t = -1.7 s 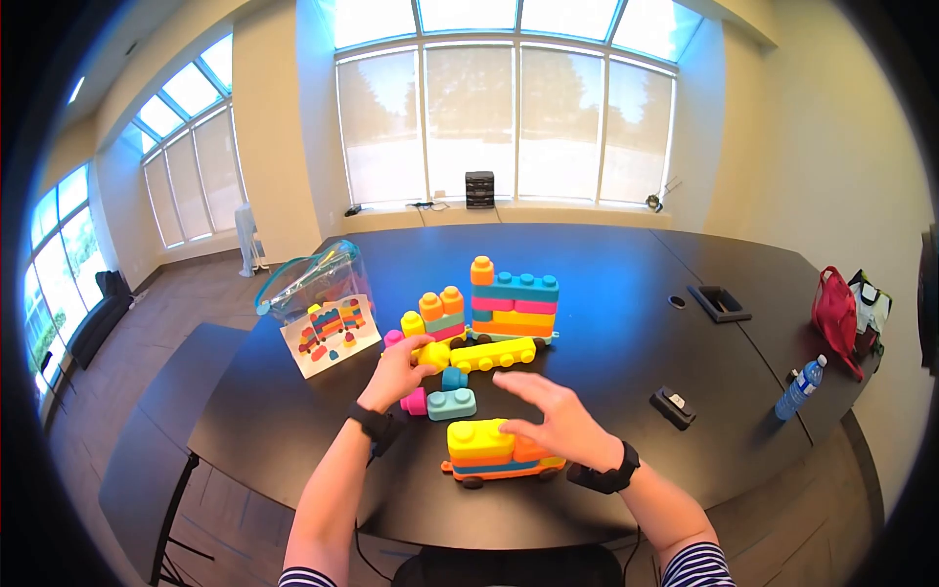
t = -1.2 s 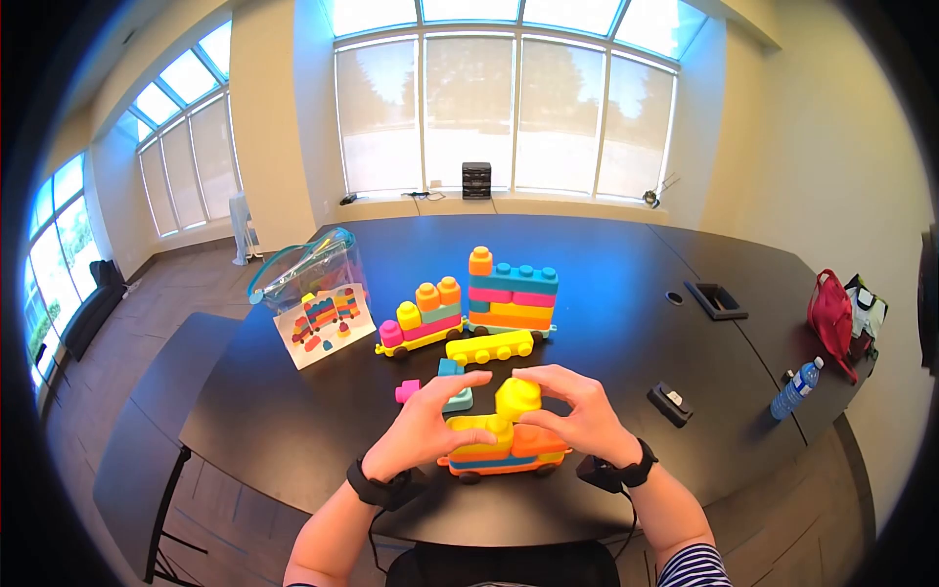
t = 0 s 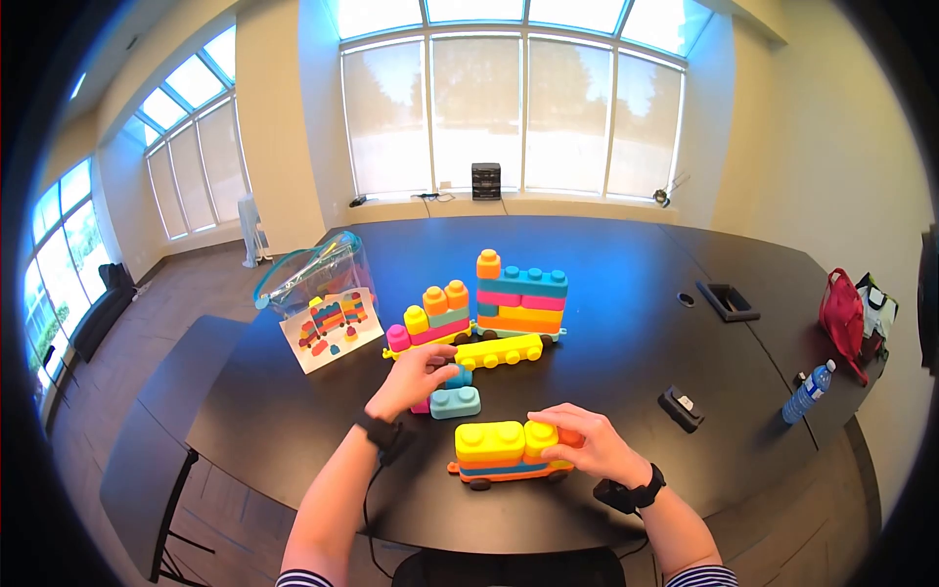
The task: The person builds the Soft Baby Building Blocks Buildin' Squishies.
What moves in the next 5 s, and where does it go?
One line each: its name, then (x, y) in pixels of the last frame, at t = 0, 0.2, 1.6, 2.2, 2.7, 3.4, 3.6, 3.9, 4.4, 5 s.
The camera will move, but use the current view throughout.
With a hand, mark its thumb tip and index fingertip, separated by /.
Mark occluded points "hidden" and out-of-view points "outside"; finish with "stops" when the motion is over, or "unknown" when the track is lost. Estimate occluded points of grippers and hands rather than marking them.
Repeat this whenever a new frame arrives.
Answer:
small teal one-stud block: (461, 377) (458, 375) (564, 431) (562, 433) (554, 429) (560, 429) (566, 432) (568, 434) hidden hidden
long yellow four-stud block: (499, 351) (499, 351) (499, 351) (499, 351) (491, 353) (515, 382) (519, 374) (509, 389) (507, 432) (510, 431)
left hand: (455, 375)/(456, 354) (450, 386)/(454, 358) (495, 466)/(489, 423) (489, 467)/(484, 425) (476, 468)/(468, 426) (482, 469)/(471, 431) (485, 469)/(476, 431) (486, 471)/(479, 430) (485, 470)/(480, 427) (442, 450)/(450, 402)
right hand: (544, 455)/(530, 416) (543, 455)/(529, 415) (567, 444)/(556, 408) (576, 429)/(555, 399) (516, 366)/(501, 335) (530, 391)/(519, 368) (534, 389)/(523, 358) (540, 407)/(517, 367) (527, 438)/(509, 404) (527, 435)/(512, 407)

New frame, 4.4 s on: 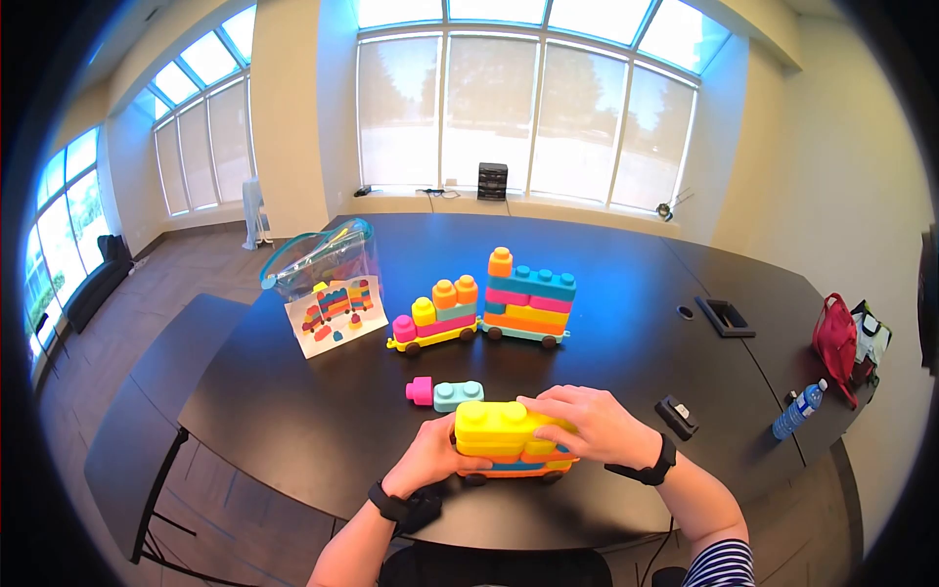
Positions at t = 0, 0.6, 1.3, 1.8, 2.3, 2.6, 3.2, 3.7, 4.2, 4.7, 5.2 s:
small teal one-stud block: hidden hidden (575, 447) (575, 447) (575, 447) (571, 446) (564, 446) (565, 448) (565, 449) (563, 449) (556, 448)
light blue two-stud block: (458, 393) (458, 393) (459, 391) (470, 364) (544, 389) (541, 405) (526, 413) (522, 412) (522, 412) (522, 411) (513, 411)
small pink one-stud block: (420, 390) (420, 390) (423, 378) (425, 366) (420, 414) (438, 425) (431, 425) (411, 442) (488, 495) (588, 396) (569, 415)
left hand: (489, 464)/(486, 422) (446, 443)/(458, 395) (450, 411)/(443, 385) (460, 391)/(451, 349) (455, 442)/(458, 389) (473, 443)/(471, 402) (468, 443)/(463, 404) (455, 467)/(420, 403) (517, 555)/(501, 517) (496, 445)/(452, 367) (495, 446)/(493, 384)
right hand: (537, 433)/(522, 399) (537, 431)/(523, 402) (585, 388)/(585, 357) (522, 391)/(516, 337) (569, 410)/(557, 366) (563, 424)/(552, 384) (550, 430)/(532, 393) (550, 442)/(549, 406) (493, 505)/(461, 462) (586, 420)/(588, 375) (568, 433)/(563, 397)

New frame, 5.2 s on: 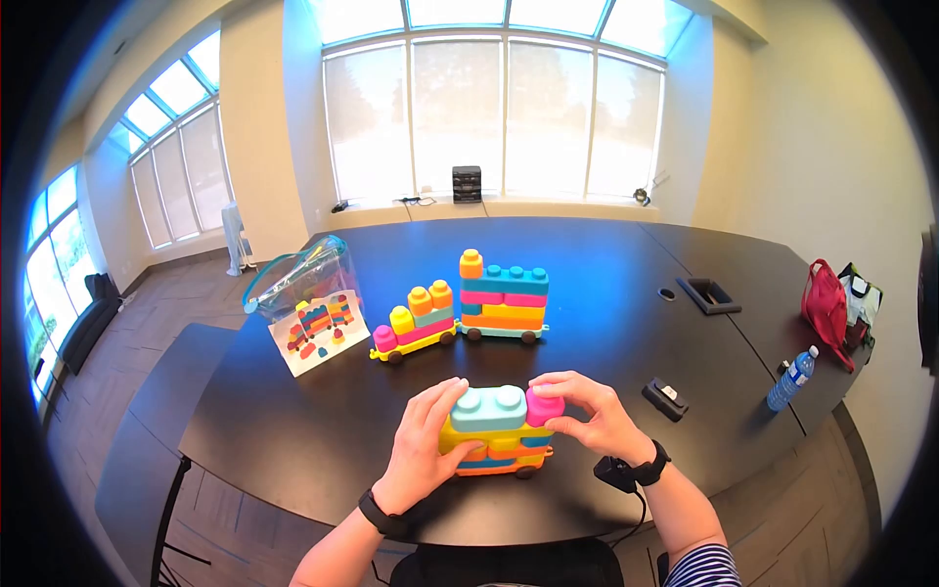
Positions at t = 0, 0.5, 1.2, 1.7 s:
orange toy wagon stacked with blocks: (499, 456) (513, 449) (596, 348) (585, 330)
small yellow one-stud block: (505, 445) (520, 436) (616, 335) (601, 320)
small teal one-stud block: (536, 440) (545, 430) (632, 337) (617, 326)
long yellow four-stud block: (496, 434) (508, 427) (605, 322) (591, 307)
light blue two-stud block: (489, 408) (506, 402) (612, 302) (596, 288)
small pink one-stud block: (544, 406) (559, 392) (647, 305) (630, 295)
left hand: (475, 443)/(464, 383) (497, 454)/(477, 378) (531, 294)/(536, 257) (514, 293)/(516, 266)
right hand: (546, 425)/(536, 390) (544, 435)/(541, 386) (631, 337)/(632, 305) (614, 324)/(624, 296)

